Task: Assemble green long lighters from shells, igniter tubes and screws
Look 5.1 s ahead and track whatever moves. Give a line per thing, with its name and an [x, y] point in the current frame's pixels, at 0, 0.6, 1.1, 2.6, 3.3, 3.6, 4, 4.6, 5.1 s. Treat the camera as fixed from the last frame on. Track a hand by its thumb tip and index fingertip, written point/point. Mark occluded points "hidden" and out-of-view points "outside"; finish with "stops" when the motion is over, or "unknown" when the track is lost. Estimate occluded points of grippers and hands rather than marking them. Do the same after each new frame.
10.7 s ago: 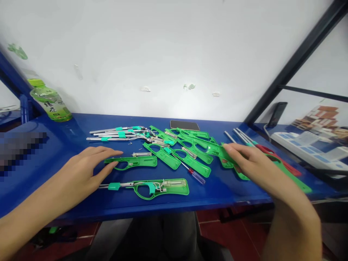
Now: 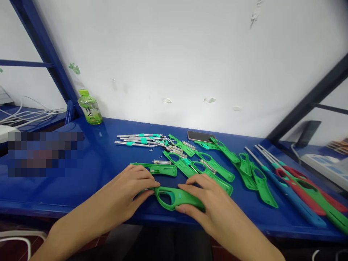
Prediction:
green lighter shell cover: [178, 198] [179, 199] [178, 198] [198, 196] [191, 178] [186, 181] [177, 191] [177, 197] [170, 189]
green lighter body with metal igniter tube: [175, 201] [177, 201] [176, 200] [196, 198] [189, 180] [184, 183] [176, 189] [175, 195] [168, 187]
left hand: [152, 191]/[162, 190] [154, 192]/[164, 192] [152, 188]/[163, 189] [158, 185]/[172, 180] [156, 182]/[167, 169] [163, 188]/[173, 173] [161, 189]/[168, 170] [166, 177]/[161, 189] [162, 175]/[161, 180]
right hand: [177, 206]/[175, 189] [183, 205]/[177, 192] [183, 204]/[178, 191] [197, 198]/[200, 213] [210, 184]/[202, 176] [202, 186]/[194, 179] [188, 207]/[183, 177] [179, 201]/[176, 195] [224, 174]/[223, 177]

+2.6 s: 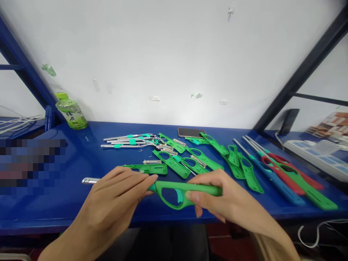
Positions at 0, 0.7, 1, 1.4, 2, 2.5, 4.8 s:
green lighter shell cover: [185, 193] [177, 176] [173, 180] [167, 190] [166, 196] [161, 189] hidden
green lighter body with metal igniter tube: [183, 195] [174, 178] [171, 181] [165, 188] [164, 195] [159, 188] [162, 191]
small screwdriver with red and clear handle: [202, 181] [202, 181] [202, 181] [202, 181] [202, 181] [202, 181] [214, 179]
left hand: [144, 187]/[157, 181] [141, 184]/[152, 169] [150, 189]/[160, 173] [150, 190]/[157, 170] [154, 178]/[150, 190] [151, 175]/[152, 180] [173, 187]/[173, 190]
right hand: [183, 195]/[188, 210] [196, 180]/[189, 172] [188, 182]/[180, 177] [178, 205]/[172, 176] [168, 200]/[166, 194] [213, 168]/[212, 171] [213, 174]/[210, 159]

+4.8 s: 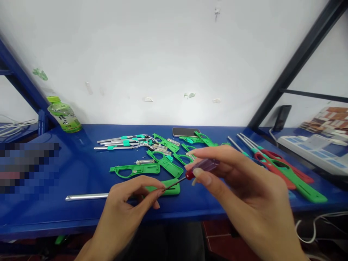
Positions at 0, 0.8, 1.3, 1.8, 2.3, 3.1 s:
right hand: [195, 170]/[189, 155] [197, 168]/[190, 152] [201, 168]/[196, 152] [200, 168]/[194, 152] [199, 168]/[194, 153] [197, 169]/[189, 153]

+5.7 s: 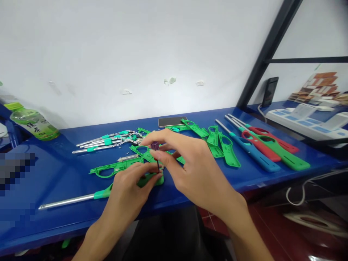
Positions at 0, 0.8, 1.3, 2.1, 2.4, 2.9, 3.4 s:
small screwdriver with red and clear handle: [156, 153] [150, 157] [150, 158] [149, 157] [148, 157] [144, 159] [140, 162]
right hand: [158, 150]/[139, 148] [148, 146]/[133, 143] [149, 147]/[137, 135] [138, 153]/[126, 145] [145, 149]/[135, 142] [145, 148]/[129, 140] [143, 150]/[125, 145]

